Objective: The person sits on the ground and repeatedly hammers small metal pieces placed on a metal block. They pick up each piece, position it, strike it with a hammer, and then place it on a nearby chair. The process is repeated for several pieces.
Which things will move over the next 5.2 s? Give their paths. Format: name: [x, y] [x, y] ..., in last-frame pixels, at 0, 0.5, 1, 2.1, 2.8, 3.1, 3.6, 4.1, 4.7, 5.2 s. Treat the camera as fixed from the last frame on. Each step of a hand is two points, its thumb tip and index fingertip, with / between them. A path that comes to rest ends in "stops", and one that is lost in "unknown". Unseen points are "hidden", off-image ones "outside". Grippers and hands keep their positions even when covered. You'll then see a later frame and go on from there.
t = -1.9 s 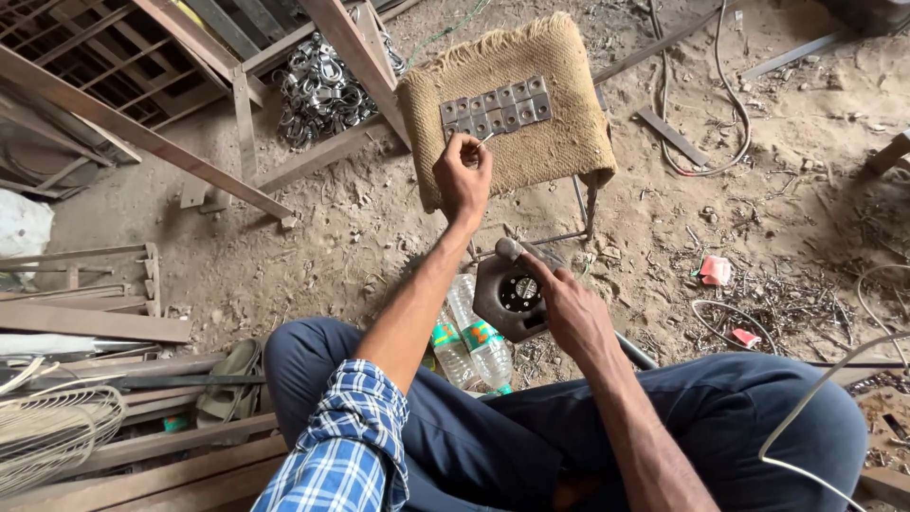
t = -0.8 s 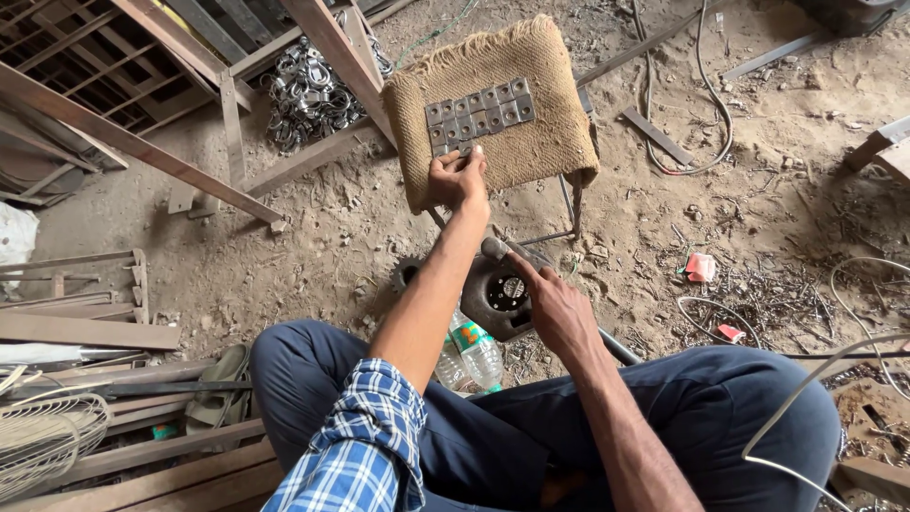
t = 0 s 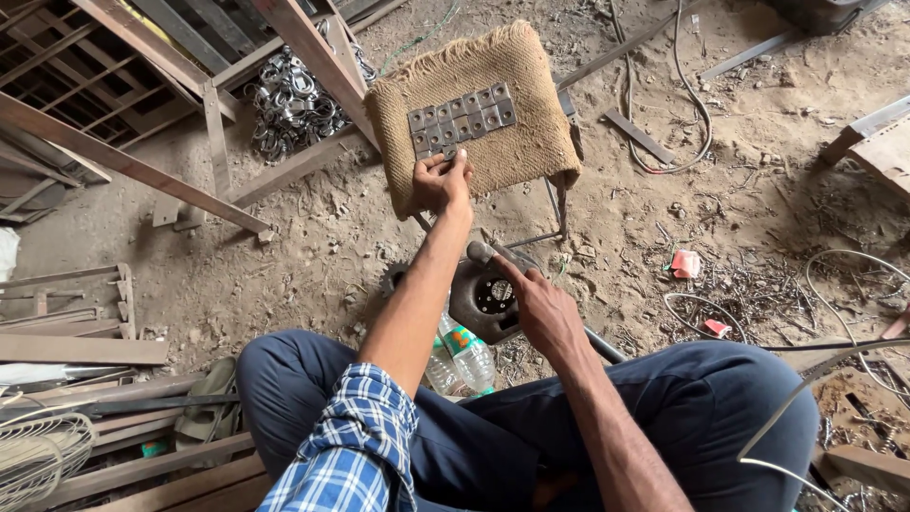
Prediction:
ball-peen hammer: [502, 266] [503, 268] [503, 269] [524, 278] [547, 294] [533, 294] stops
left hand: [461, 145]/[441, 152] [465, 151]/[446, 154] [466, 152]/[442, 159] [470, 251]/[460, 237] [488, 277]/[476, 254] [482, 278]/[472, 256] stops
right hand: [528, 292]/[496, 250] [528, 292]/[500, 251] [527, 295]/[498, 254] [518, 293]/[535, 266] [503, 348]/[497, 332] outside outside outside outside outside

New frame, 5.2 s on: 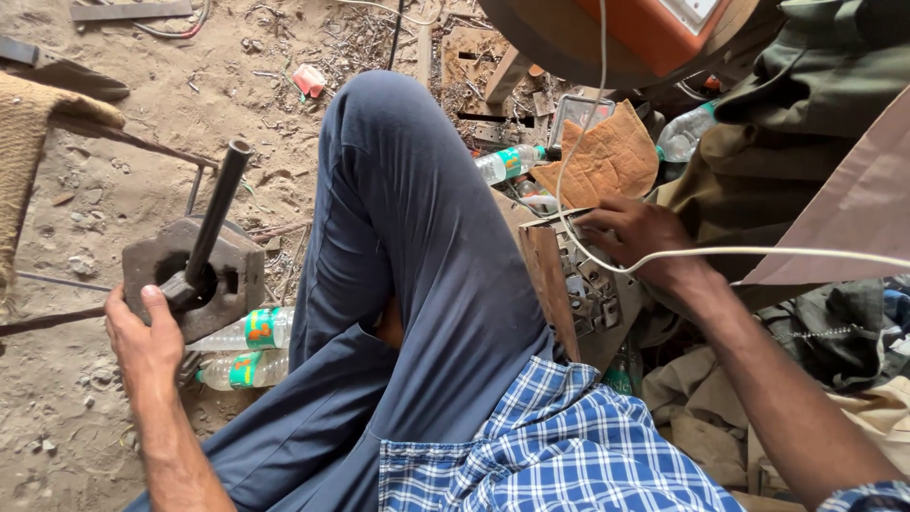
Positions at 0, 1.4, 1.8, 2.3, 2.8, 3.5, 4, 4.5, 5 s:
ball-peen hammer: [208, 235] [221, 216] [199, 225] [152, 269] [191, 249] [156, 234] [141, 232] [128, 278] [101, 265]
small metal hinge plate: hidden hidden [292, 326] [35, 308] [67, 315] [100, 301] [86, 311] [99, 327] [99, 327]
left hand: [152, 288]/[121, 283] [158, 274]/[119, 275] [104, 263]/[77, 250] [84, 270]/[88, 255] [112, 297]/[97, 291] [147, 292]/[123, 287] [104, 273]/[101, 286] [9, 346]/[65, 310] [25, 325]/[91, 284]
right hand: [587, 239]/[584, 227] [614, 262]/[618, 265] [306, 313]/[337, 325] [98, 252]/[73, 254] [214, 254]/[191, 226] [184, 235]/[163, 224] [185, 230]/[141, 212] [186, 262]/[126, 266] [160, 255]/[95, 252]

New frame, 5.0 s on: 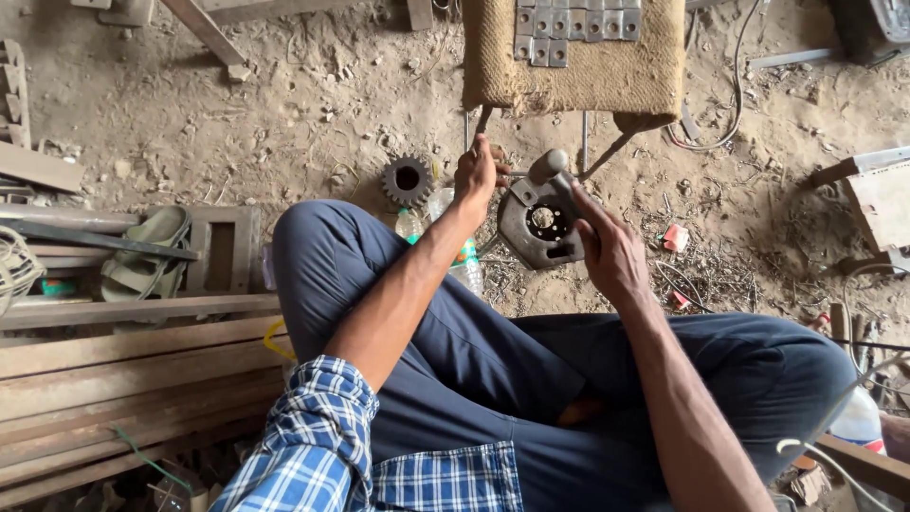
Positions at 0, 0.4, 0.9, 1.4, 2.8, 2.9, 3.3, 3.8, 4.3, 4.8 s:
ball-peen hammer: [573, 191] [550, 201] [554, 193] [550, 205] [545, 211] [554, 200] [576, 197] stops
left hand: [478, 129]/[507, 156] [470, 124]/[498, 149] [463, 123]/[493, 149] [465, 124]/[497, 147] [496, 138]/[507, 165] [510, 154]/[510, 171] [522, 181]/[522, 172] [521, 214]/[518, 183] [533, 222]/[518, 173] [528, 202]/[521, 166]
right hand: [579, 219]/[578, 182] [569, 230]/[553, 195] [577, 222]/[561, 189] [575, 232]/[552, 197] [563, 237]/[547, 203] [572, 229]/[566, 193] [587, 227]/[583, 189] stops

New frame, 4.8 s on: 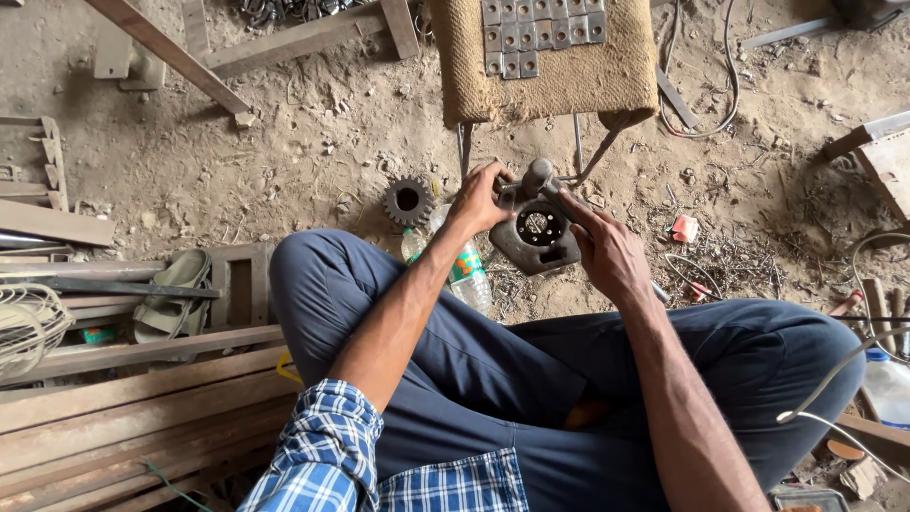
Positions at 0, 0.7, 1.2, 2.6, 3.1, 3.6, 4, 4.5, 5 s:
ball-peen hammer: [560, 201] [541, 207] [561, 201] [560, 210] [537, 195] [530, 206] [529, 216] [527, 214] [557, 195]
left hand: [523, 210]/[512, 176] [492, 183]/[500, 181] [499, 203]/[499, 189] [495, 201]/[494, 188] [463, 161]/[470, 146] [467, 164]/[473, 148] [465, 163]/[474, 150] [456, 171]/[468, 157] [503, 204]/[500, 189]
right hand: [573, 225]/[565, 188] [561, 236]/[542, 203] [571, 232]/[566, 190] [571, 242]/[560, 197] [560, 225]/[538, 188] [555, 234]/[535, 197] [550, 246]/[526, 209] [553, 237]/[529, 205] [573, 223]/[564, 189]

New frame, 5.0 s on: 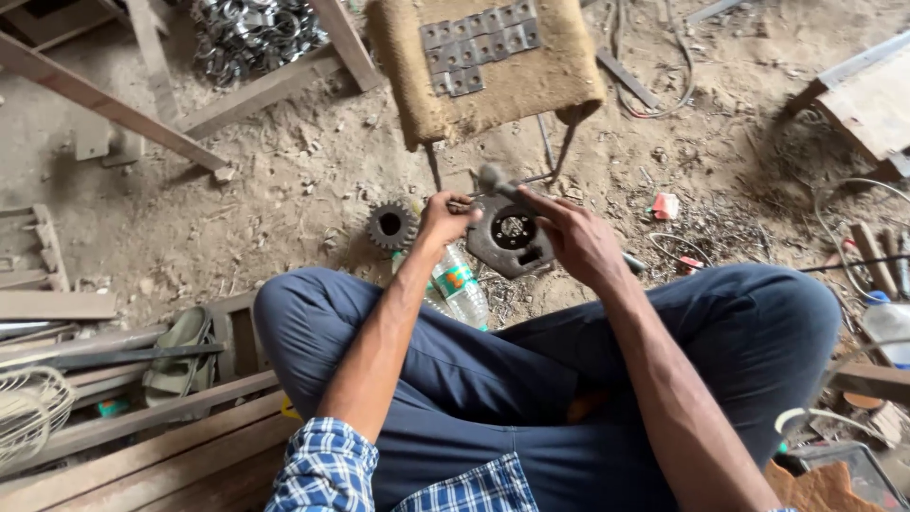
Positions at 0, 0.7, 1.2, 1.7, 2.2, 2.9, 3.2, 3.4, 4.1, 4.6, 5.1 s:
ball-peen hammer: [520, 198] [527, 202] [532, 203] [518, 210] [517, 212] [522, 205] [522, 205] [517, 215] [517, 210] [517, 216] [521, 204]
left hand: [476, 214]/[471, 200] [470, 208]/[473, 194] [471, 194]/[443, 177] [466, 205]/[441, 182] [468, 206]/[436, 182] [465, 210]/[430, 184] [467, 209]/[439, 189] [468, 209]/[440, 188] [467, 208]/[438, 190] stops
right hand: [541, 222]/[526, 190] [542, 227]/[532, 192] [539, 221]/[548, 213] [527, 226]/[541, 220] [526, 225]/[544, 222] [527, 223]/[540, 218] [528, 221]/[545, 216] [524, 229]/[541, 225] [525, 225]/[535, 220] [524, 225]/[541, 222] [529, 217]/[549, 217]

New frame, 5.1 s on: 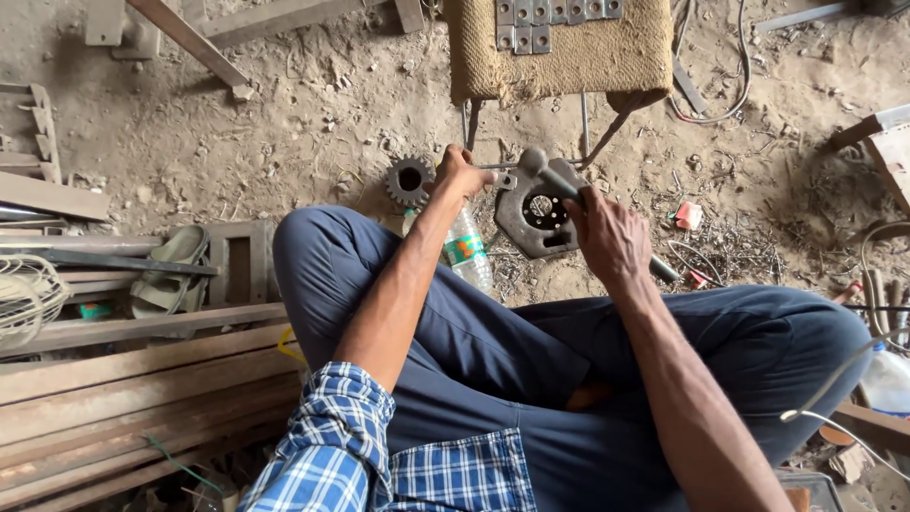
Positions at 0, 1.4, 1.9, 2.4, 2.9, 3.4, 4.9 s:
ball-peen hammer: [562, 185] [574, 189] [577, 185] [579, 176] [607, 159] [598, 163] [571, 179]
small metal hinge plate: [506, 181] [505, 160] [517, 166] [530, 169] [525, 170] stops
left hand: [497, 178]/[466, 154] [503, 160]/[507, 152] [524, 164]/[517, 155] [538, 171]/[527, 171] [540, 166]/[528, 161] [541, 163]/[525, 157] [536, 171]/[520, 179]
right hand: [567, 201]/[586, 205] [575, 204]/[589, 208] [577, 200]/[594, 212] [582, 193]/[596, 196] [607, 177]/[615, 188] [599, 180]/[610, 196] [575, 194]/[592, 208]

